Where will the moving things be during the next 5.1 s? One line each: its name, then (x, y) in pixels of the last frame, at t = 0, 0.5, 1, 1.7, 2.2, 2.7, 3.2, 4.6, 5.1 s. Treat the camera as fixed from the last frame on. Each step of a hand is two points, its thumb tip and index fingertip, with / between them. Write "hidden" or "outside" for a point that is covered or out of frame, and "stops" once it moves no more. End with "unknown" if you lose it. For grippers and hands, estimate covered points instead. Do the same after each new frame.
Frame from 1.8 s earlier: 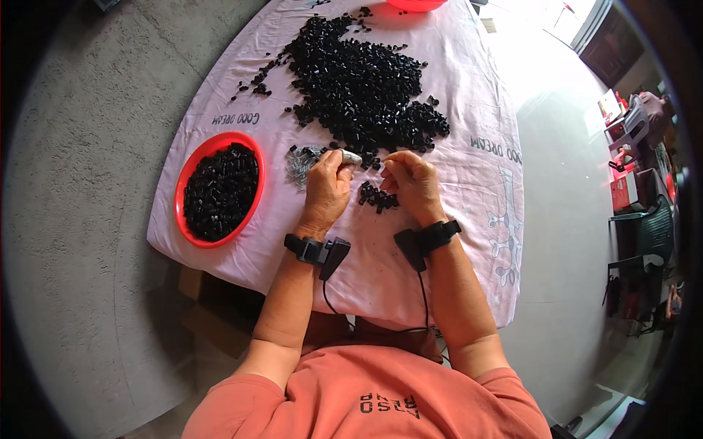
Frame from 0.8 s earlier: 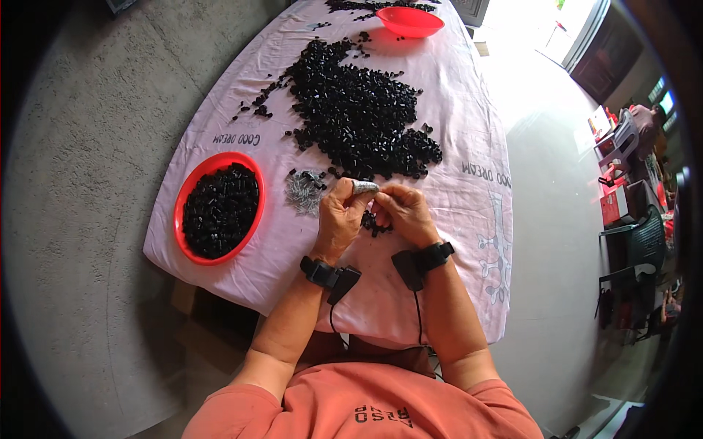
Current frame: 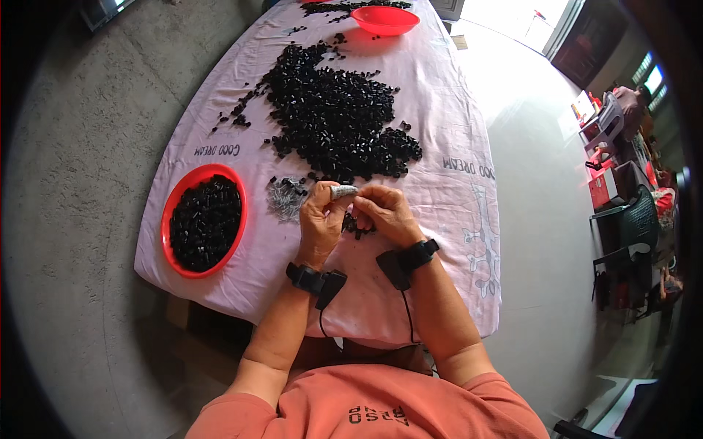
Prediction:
left hand: (350, 196)/(349, 194) (352, 196)/(352, 190) (351, 195)/(349, 191) (350, 197)/(348, 192) (348, 195)/(348, 190) (322, 196)/(330, 189) (311, 196)/(318, 193) (323, 186)/(325, 177) (322, 186)/(324, 177)
right hand: (357, 198)/(353, 201) (359, 199)/(354, 202) (358, 199)/(353, 201) (358, 200)/(353, 202) (361, 196)/(356, 200) (368, 192)/(365, 196) (369, 187)/(366, 193) (374, 186)/(370, 188) (375, 184)/(369, 182)

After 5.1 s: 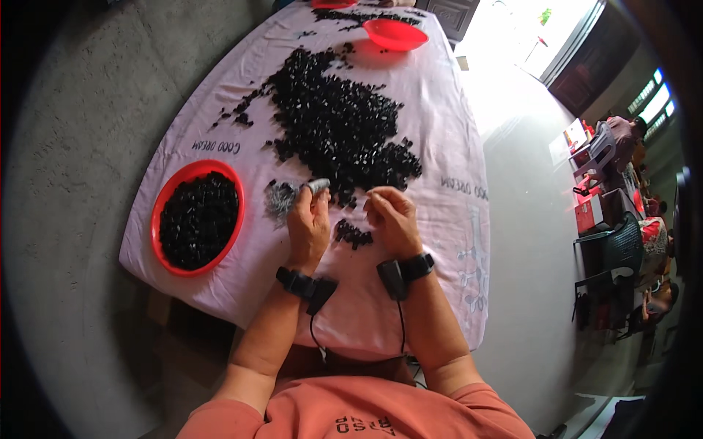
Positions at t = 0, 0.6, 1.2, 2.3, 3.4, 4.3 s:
small black plastic clip piece: hidden hidden hidden (375, 189) (355, 198) hidden
left hand: (321, 193)/(324, 185) (320, 195)/(323, 186) (320, 193)/(327, 186) (326, 197)/(332, 192) (346, 196)/(349, 188) (354, 202)/(357, 197)
right hand: (375, 196)/(368, 194) (380, 191)/(374, 190) (378, 191)/(371, 192) (379, 192)/(372, 186) (365, 201)/(357, 195) (360, 205)/(355, 205)

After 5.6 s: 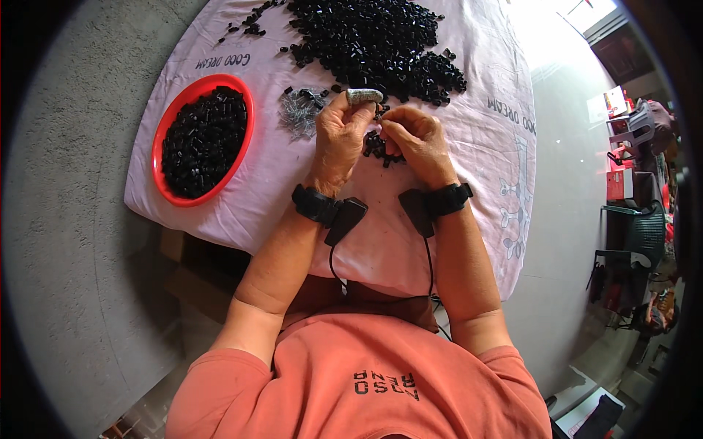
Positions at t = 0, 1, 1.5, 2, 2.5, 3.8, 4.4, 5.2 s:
right hand: (384, 121)/(379, 122) (390, 116)/(386, 115) (396, 113)/(390, 108) (394, 114)/(388, 113) (394, 115)/(388, 113) (390, 123)/(391, 117) stops

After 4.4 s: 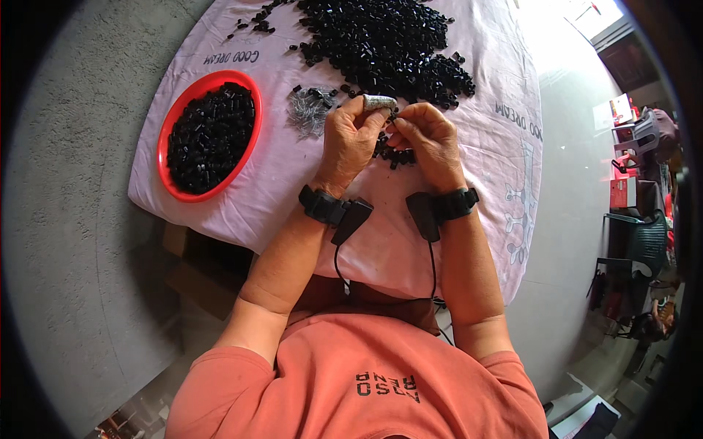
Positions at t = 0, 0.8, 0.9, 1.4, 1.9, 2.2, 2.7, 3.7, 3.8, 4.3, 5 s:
small black plastic clip piece: (393, 114) (392, 114) (393, 114) (392, 114) (394, 114) (396, 115) (394, 115) (388, 109) (380, 104) hidden hidden
left hand: (385, 110)/(389, 107) (383, 111)/(387, 108) (384, 111)/(387, 108) (388, 121)/(395, 107) (387, 126)/(394, 103) (389, 126)/(396, 105) (392, 126)/(393, 106) (388, 115)/(387, 101) (380, 108)/(378, 94) (260, 88)/(262, 87) (281, 89)/(289, 81)
right hand: (397, 121)/(397, 117) (395, 124)/(397, 119) (395, 124)/(397, 119) (396, 124)/(398, 119) (401, 121)/(402, 115) (401, 119)/(402, 110) (404, 116)/(400, 107) (412, 109)/(402, 102) (419, 108)/(410, 100) (405, 116)/(398, 110) (401, 113)/(396, 107)

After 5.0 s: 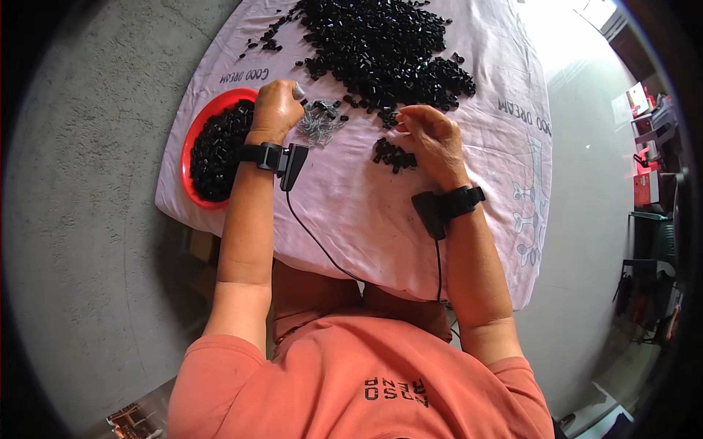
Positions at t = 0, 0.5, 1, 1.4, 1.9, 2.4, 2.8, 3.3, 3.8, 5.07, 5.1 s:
small black plastic clip piece: hidden hidden hidden hidden hidden (395, 131) (395, 132) hidden hidden (406, 117) (406, 118)
left hand: (294, 103)/(300, 95) (290, 104)/(294, 97) (293, 99)/(300, 90) (312, 92)/(319, 86) (356, 95)/(363, 87) (360, 106)/(363, 98) (373, 111)/(374, 105) (352, 110)/(353, 104) (344, 129)/(340, 121) (330, 118)/(338, 109) (330, 118)/(337, 109)
right hand: (405, 119)/(400, 113) (403, 117)/(399, 113) (400, 123)/(398, 116) (396, 132)/(395, 116) (395, 134)/(391, 119) (406, 129)/(404, 123) (399, 140)/(397, 128) (407, 126)/(406, 120) (404, 117)/(407, 116) stops

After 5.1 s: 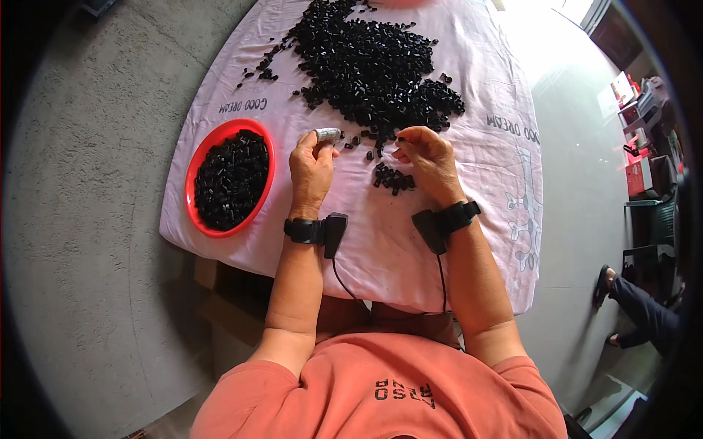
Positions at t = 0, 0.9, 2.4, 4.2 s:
small black plastic clip piece: (400, 140) (398, 142) (390, 138) (387, 149)
left hand: (327, 146)/(333, 136) (332, 143)/(336, 131) (374, 140)/(374, 129) (381, 145)/(387, 137)

